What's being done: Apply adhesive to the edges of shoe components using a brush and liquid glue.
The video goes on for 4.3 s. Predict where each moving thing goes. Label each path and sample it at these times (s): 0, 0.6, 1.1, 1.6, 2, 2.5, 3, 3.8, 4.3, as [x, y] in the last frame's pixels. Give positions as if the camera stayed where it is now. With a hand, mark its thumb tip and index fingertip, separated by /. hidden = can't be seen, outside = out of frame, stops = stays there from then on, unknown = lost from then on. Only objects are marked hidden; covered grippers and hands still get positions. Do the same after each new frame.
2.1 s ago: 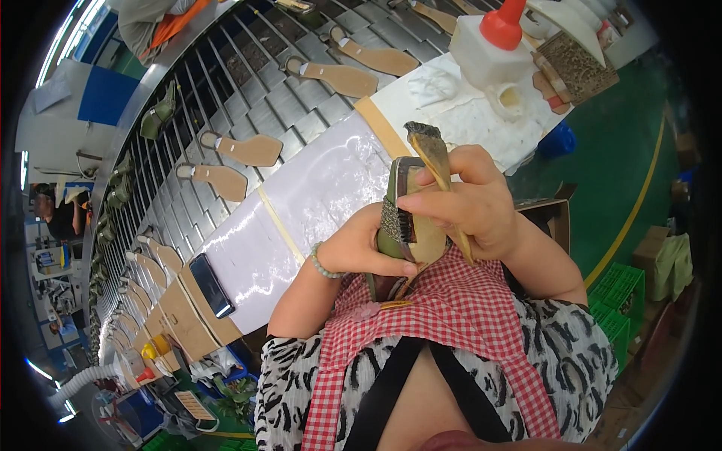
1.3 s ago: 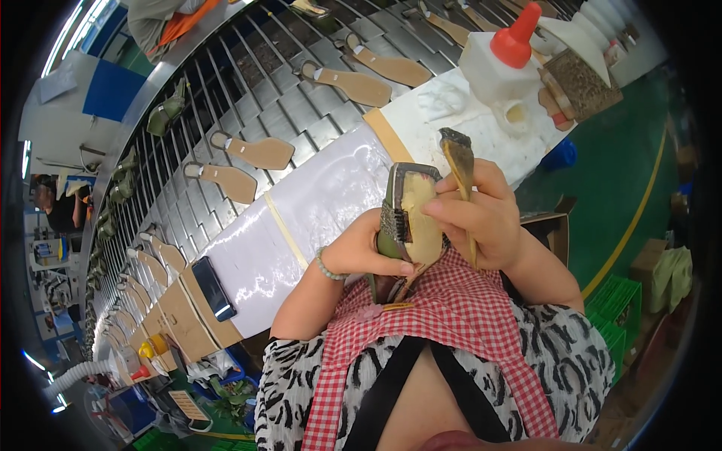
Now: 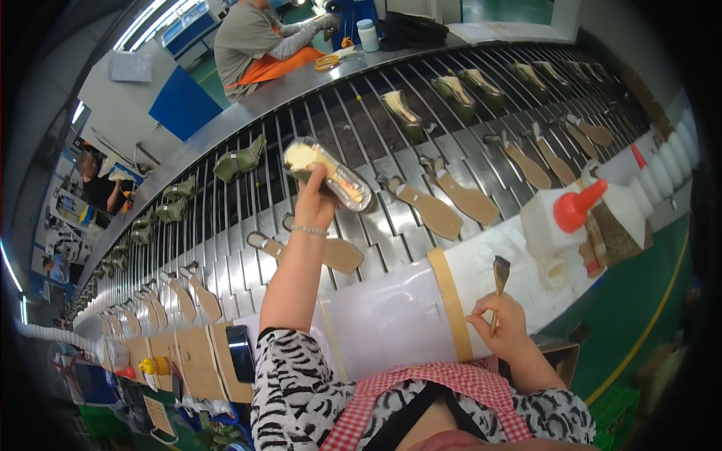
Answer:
wooden glue brush: [498, 291] [472, 276] [478, 279] [459, 344] [444, 376] [453, 394] [444, 397] [431, 391] [423, 395]
sandal upper on green last: [327, 175] [344, 135] stops
left hand: [319, 166]/[315, 158] [341, 141]/[328, 136] [434, 287]/[427, 280] [427, 355]/[421, 357] [399, 383]/[407, 382] [403, 387]/[407, 385] [399, 372]/[397, 373] [388, 387]/[390, 385] [382, 384]/[381, 382]
right hand: [470, 315]/[481, 312] [450, 296]/[458, 291] [450, 295]/[453, 292] [434, 360]/[437, 357] [418, 392]/[417, 392] [423, 405]/[427, 406] [413, 407]/[415, 408] [403, 407]/[401, 406] [395, 411]/[400, 409]

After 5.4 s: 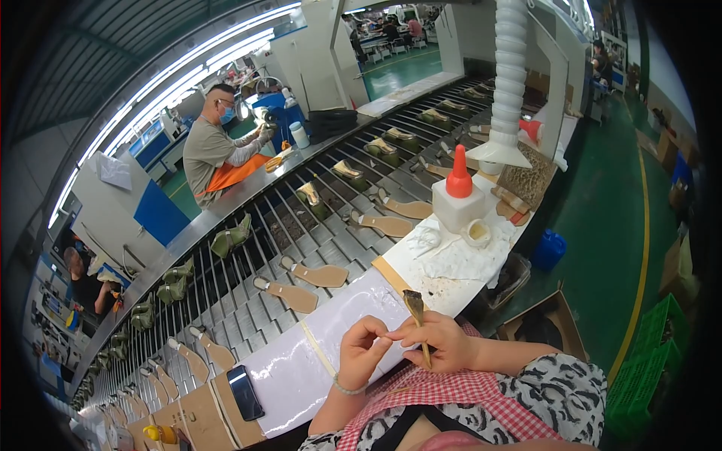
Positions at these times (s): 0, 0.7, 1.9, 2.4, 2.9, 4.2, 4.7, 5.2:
wooden glue brush: [420, 325] [420, 326] [423, 339] [444, 330] [418, 292] [390, 267] [470, 232] [479, 240]
sandal upper on green last: [230, 238] [230, 238] [230, 238] [230, 238] [230, 238] [228, 242] [291, 289] [340, 313]
left hand: [389, 339]/[383, 339] [389, 342]/[389, 336] [391, 349]/[385, 347] [409, 348]/[407, 343] [332, 301]/[327, 296] [239, 254]/[220, 246] [279, 300]/[273, 285] [369, 326]/[345, 301]
right hand: [408, 352]/[407, 342] [407, 354]/[405, 344] [410, 368]/[409, 357] [428, 355]/[427, 349] [422, 303]/[413, 289] [389, 269]/[389, 265] [469, 235]/[469, 231] [480, 243]/[480, 237]

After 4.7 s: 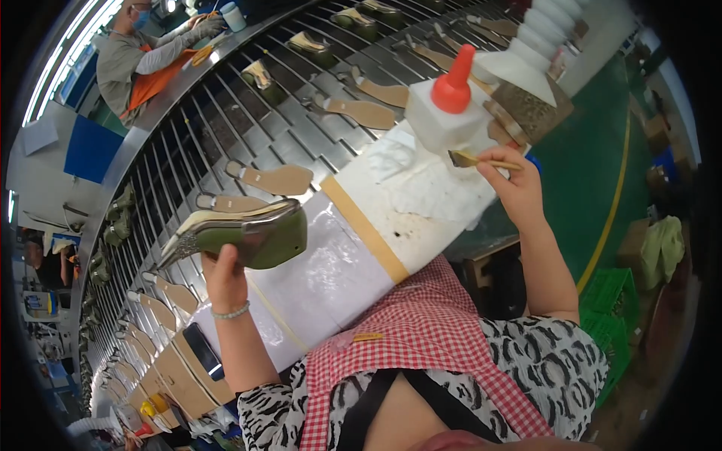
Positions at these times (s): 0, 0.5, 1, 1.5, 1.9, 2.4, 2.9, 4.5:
wooden glue brush: [483, 162] [477, 161] [474, 161] [484, 166] [483, 168] [457, 255] [414, 283] [440, 263]
sandal upper on green last: [239, 235] [313, 261] [314, 262] [315, 266] [328, 282] [372, 285] [371, 288] [313, 273]
left hand: [227, 248]/[216, 220] [343, 263]/[311, 232] [342, 261]/[310, 232] [342, 264]/[311, 236] [347, 272]/[315, 238] [374, 278]/[345, 251] [371, 282]/[350, 261] [318, 282]/[328, 245]
right hand: [481, 167]/[482, 160] [478, 165]/[479, 158] [474, 168]/[476, 162] [490, 161]/[486, 164] [492, 169]/[487, 165] [461, 257]/[453, 244] [411, 293]/[405, 283] [439, 270]/[435, 255]

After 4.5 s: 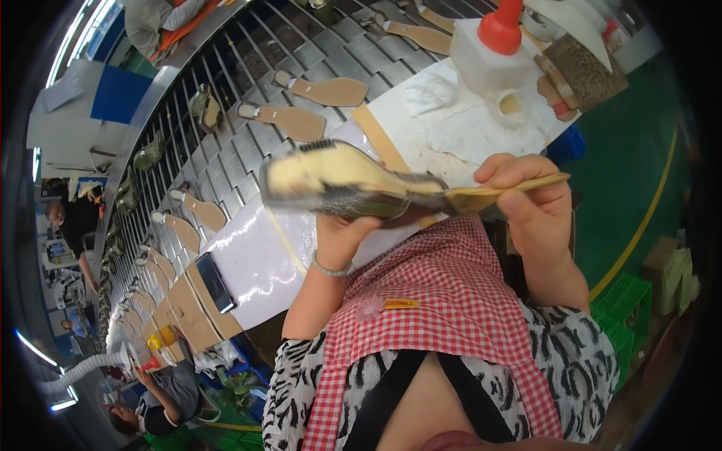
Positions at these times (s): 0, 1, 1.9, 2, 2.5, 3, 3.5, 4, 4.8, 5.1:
wooden glue brush: [502, 193] [465, 205] [462, 234] [463, 235] [474, 213] [478, 207] [468, 230] [491, 197] [454, 170] [437, 158]
sandal upper on green last: [350, 184] [409, 215] [413, 216] [413, 218] [416, 220] [415, 221] [413, 222] [397, 204] [216, 45] [246, 44]
left hand: [354, 199]/[369, 162] [418, 272]/[426, 205] [421, 270]/[427, 210] [421, 270]/[428, 211] [421, 275]/[431, 216] [418, 278]/[428, 215] [416, 279]/[428, 217] [399, 246]/[406, 194] [233, 45]/[221, 40] [249, 53]/[233, 50]
right hand: [501, 201]/[498, 182] [454, 220]/[454, 209] [445, 235]/[453, 226] [446, 236]/[453, 228] [460, 228]/[462, 219] [467, 216]/[466, 208] [459, 235]/[459, 227] [485, 214]/[484, 202] [453, 180]/[453, 165] [437, 165]/[436, 153]

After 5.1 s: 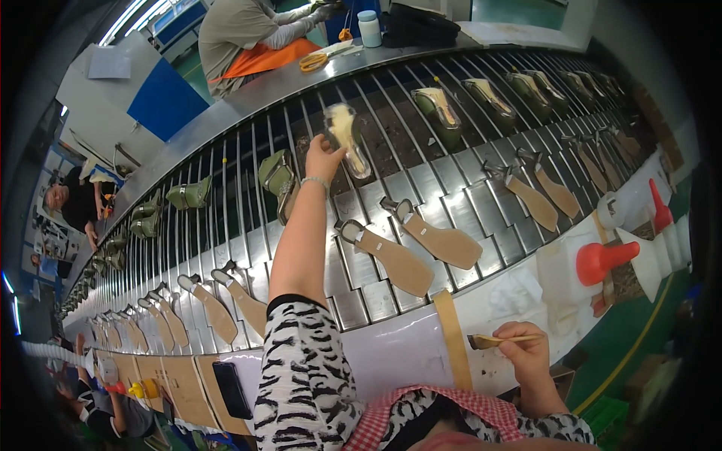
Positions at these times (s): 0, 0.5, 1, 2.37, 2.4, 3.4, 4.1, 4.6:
wooden glue brush: [502, 339] [524, 342] [580, 310] [564, 302] [563, 301] [474, 409] [481, 412] [475, 418]
sandal upper on green last: [347, 141] [369, 153] stops
sandal upper on green last: [279, 183] [284, 187] [332, 331] [386, 376] [385, 375] [431, 391] stops
left hand: [345, 149]/[327, 135] [280, 195]/[262, 178] [291, 288]/[308, 282] [424, 393]/[412, 343] [427, 391]/[411, 344] [448, 393]/[429, 366] stops
right hand: [501, 346]/[503, 336] [526, 344]/[529, 335] [583, 313]/[587, 308] [572, 299]/[565, 302] [570, 299]/[564, 302] [466, 415]/[462, 408] [470, 415]/[472, 411] [467, 419]/[469, 415]

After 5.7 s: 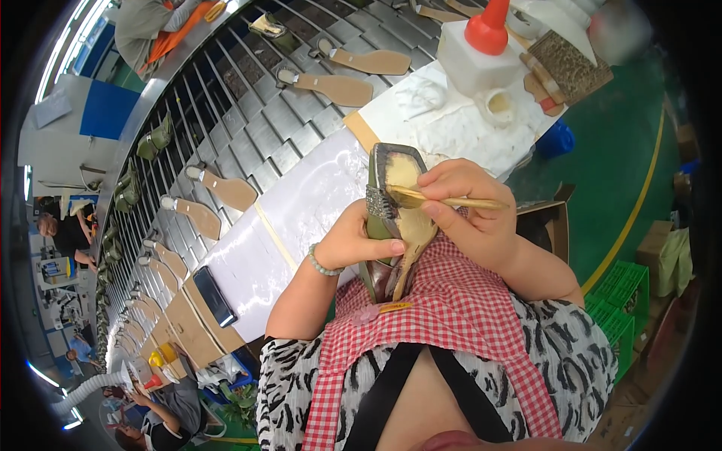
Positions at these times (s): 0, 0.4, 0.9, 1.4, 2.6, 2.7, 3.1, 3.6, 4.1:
wooden glue brush: [444, 201] [451, 210] [455, 202] [457, 206] [466, 186] [465, 194] [458, 205] [462, 193] [457, 228]
left hand: [403, 245]/[407, 207] [405, 248]/[412, 212] [407, 253]/[417, 216] [409, 256]/[418, 218] [407, 262]/[418, 222] [407, 262]/[417, 222] [405, 264]/[417, 219] [406, 266]/[416, 224] [403, 264]/[413, 227]
right hand: [431, 205]/[432, 193] [437, 219]/[435, 210] [447, 212]/[443, 204] [450, 219]/[446, 209] [455, 198]/[453, 188] [452, 205]/[451, 197] [447, 222]/[445, 214] [452, 202]/[450, 194] [449, 233]/[447, 227]

